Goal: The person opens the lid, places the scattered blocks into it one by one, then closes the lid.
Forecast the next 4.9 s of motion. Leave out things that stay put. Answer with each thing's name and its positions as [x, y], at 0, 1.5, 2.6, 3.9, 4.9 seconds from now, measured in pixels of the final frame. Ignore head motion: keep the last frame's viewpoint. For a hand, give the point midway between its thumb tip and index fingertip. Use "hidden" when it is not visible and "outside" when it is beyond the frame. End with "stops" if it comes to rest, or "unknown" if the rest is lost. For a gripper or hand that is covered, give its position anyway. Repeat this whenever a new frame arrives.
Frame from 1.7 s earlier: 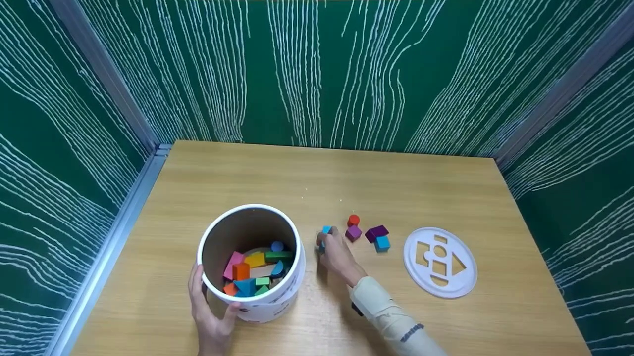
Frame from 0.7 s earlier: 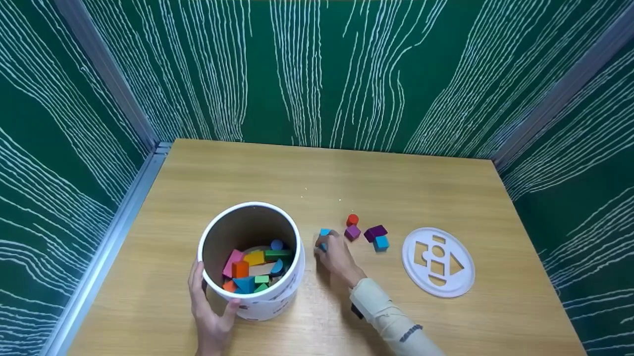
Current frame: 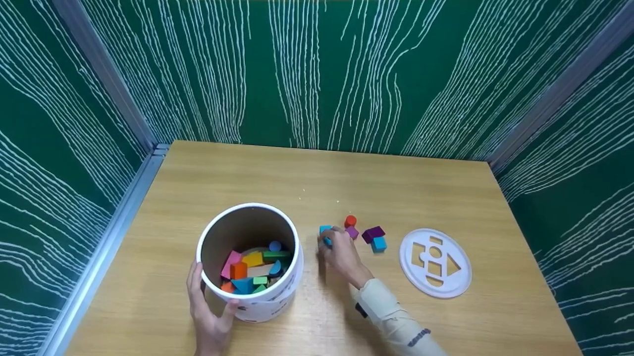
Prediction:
light blue arch block: [326, 234] [330, 214] [306, 214] [264, 235] hidden
right hand: [332, 239] [337, 222] [318, 231] [282, 254] [274, 261]

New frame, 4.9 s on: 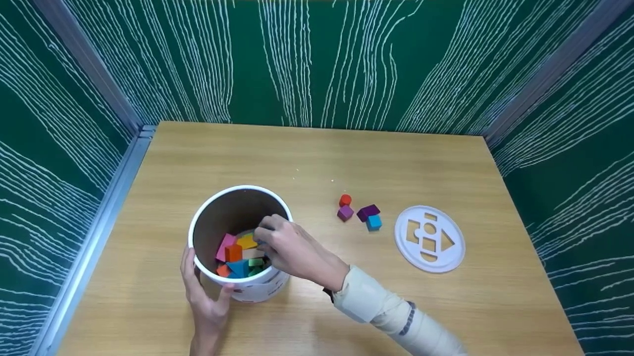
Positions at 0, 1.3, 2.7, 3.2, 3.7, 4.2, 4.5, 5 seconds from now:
right hand: [269, 244] [303, 226] [349, 225] [366, 224] [378, 221] [383, 220] stops

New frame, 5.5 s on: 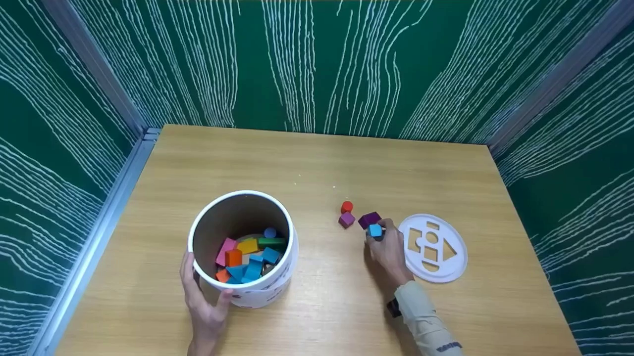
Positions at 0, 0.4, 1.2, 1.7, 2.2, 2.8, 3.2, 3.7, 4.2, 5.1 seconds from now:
light blue cube: [375, 230] [376, 229] [370, 222] [363, 220] [345, 220] [318, 220] [301, 225] [279, 230] [266, 235] hidden
right hand: [385, 227] [385, 224] [380, 222] [372, 219] [352, 219] [326, 219] [309, 224] [286, 231] [273, 235] [274, 240]

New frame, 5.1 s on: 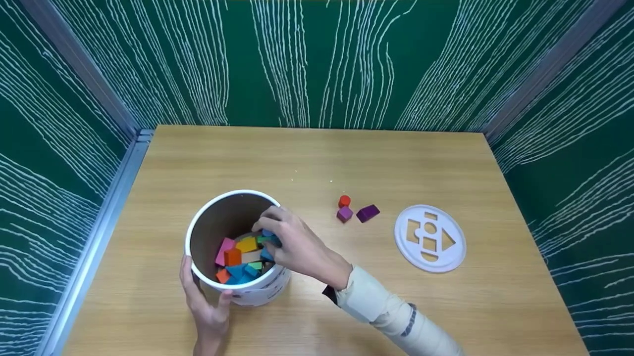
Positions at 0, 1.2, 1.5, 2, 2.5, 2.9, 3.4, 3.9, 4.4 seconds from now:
right hand: [272, 238] [300, 218] [311, 214] [330, 211] [344, 211] [349, 213] [354, 217] [355, 223] [356, 218]

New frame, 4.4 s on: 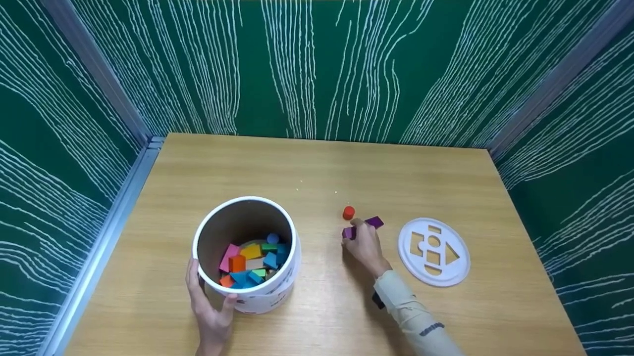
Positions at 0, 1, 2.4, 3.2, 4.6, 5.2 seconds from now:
purple cube: [349, 232] [351, 233] [343, 224] [338, 223] [302, 228] [284, 235]
right hand: [360, 229] [359, 230] [352, 223] [346, 222] [310, 228] [291, 237]

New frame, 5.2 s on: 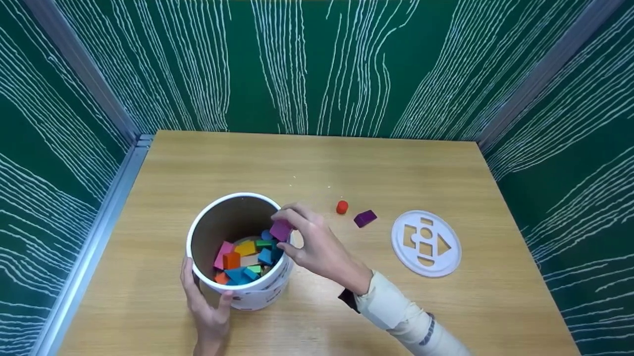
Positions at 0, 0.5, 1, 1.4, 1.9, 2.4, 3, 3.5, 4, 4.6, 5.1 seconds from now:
right hand: [286, 232] [280, 240] [281, 242] [285, 238] [288, 235] [305, 221] [326, 209] [339, 202] [346, 203] [348, 203] [350, 207]

